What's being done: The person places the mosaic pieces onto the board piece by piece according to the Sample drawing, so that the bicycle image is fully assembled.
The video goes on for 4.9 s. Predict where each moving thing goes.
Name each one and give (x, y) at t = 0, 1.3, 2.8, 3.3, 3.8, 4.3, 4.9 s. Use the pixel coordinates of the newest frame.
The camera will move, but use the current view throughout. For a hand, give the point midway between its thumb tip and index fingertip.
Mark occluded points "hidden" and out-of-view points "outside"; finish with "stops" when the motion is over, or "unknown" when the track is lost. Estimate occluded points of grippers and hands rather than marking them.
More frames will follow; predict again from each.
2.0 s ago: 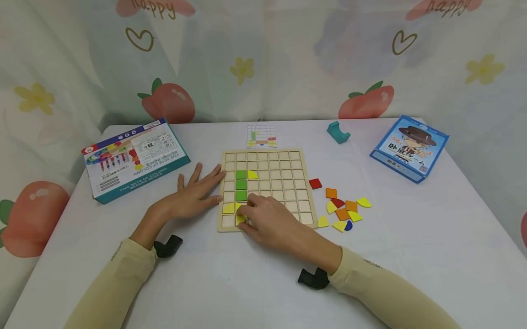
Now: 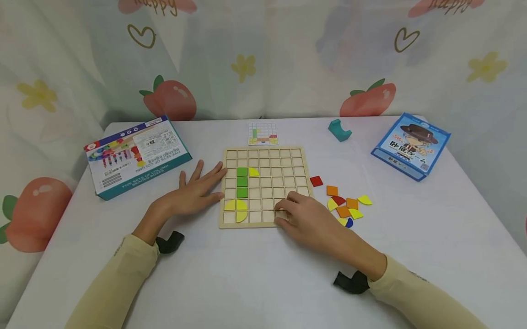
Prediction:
yellow quarter-circle tile: hidden hidden (322, 220) (323, 221) (324, 220) (323, 218) (306, 216)
right hand: (285, 217) (324, 216) (329, 224) (333, 225) (335, 225) (334, 223) (319, 221)

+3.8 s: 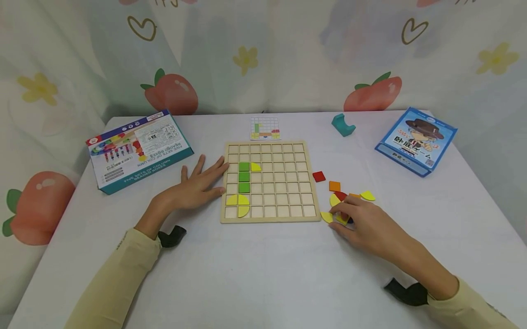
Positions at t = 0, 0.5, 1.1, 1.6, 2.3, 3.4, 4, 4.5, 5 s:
yellow quarter-circle tile: (326, 217) (325, 214) (308, 213) (290, 212) (269, 213) (234, 212) stops
right hand: (337, 221) (337, 220) (322, 217) (303, 217) (282, 216) (247, 216) stops

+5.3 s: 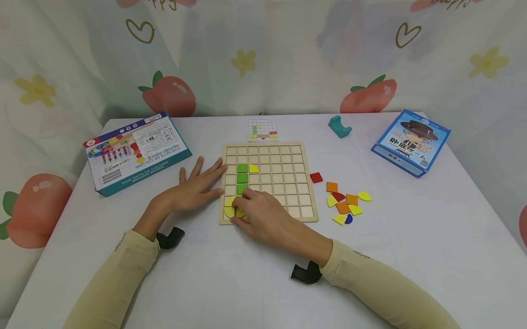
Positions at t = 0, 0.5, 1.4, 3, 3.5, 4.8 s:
right hand: (243, 215) (244, 214) (276, 205) (338, 186) stops

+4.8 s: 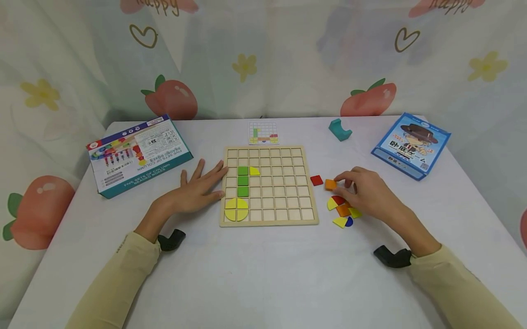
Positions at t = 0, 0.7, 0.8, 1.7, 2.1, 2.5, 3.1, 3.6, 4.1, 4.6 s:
orange square tile: (330, 185) (300, 191) (293, 193) (261, 203) (257, 202) stops
right hand: (342, 188) (313, 194) (307, 197) (273, 206) (269, 205) (268, 205) (268, 205) (276, 204) (308, 200) (340, 201)

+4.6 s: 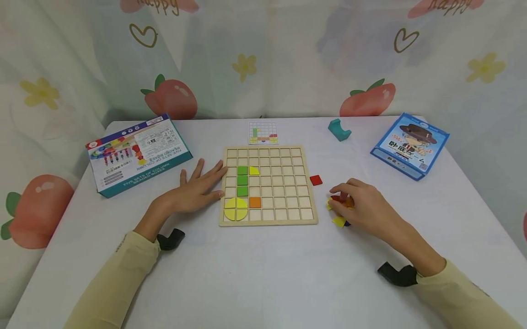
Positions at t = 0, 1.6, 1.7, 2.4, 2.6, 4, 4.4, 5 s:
orange square tile: hidden (350, 202) (350, 202) (350, 201) (350, 200) (293, 199) (282, 199) (272, 201)
right hand: (339, 200) (361, 206) (361, 206) (361, 205) (360, 204) (305, 202) (294, 203) (284, 204)

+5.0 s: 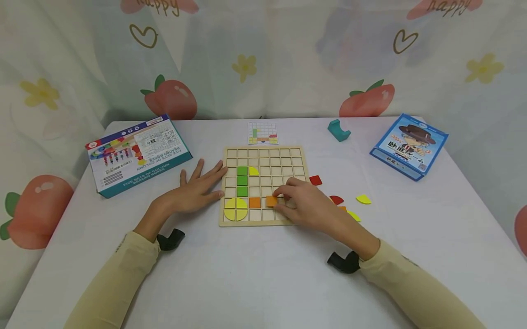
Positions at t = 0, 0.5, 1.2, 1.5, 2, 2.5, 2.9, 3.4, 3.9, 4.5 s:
right hand: (284, 204) (280, 206) (279, 205) (279, 205) (287, 204) (315, 208) (335, 209) (352, 213) stops

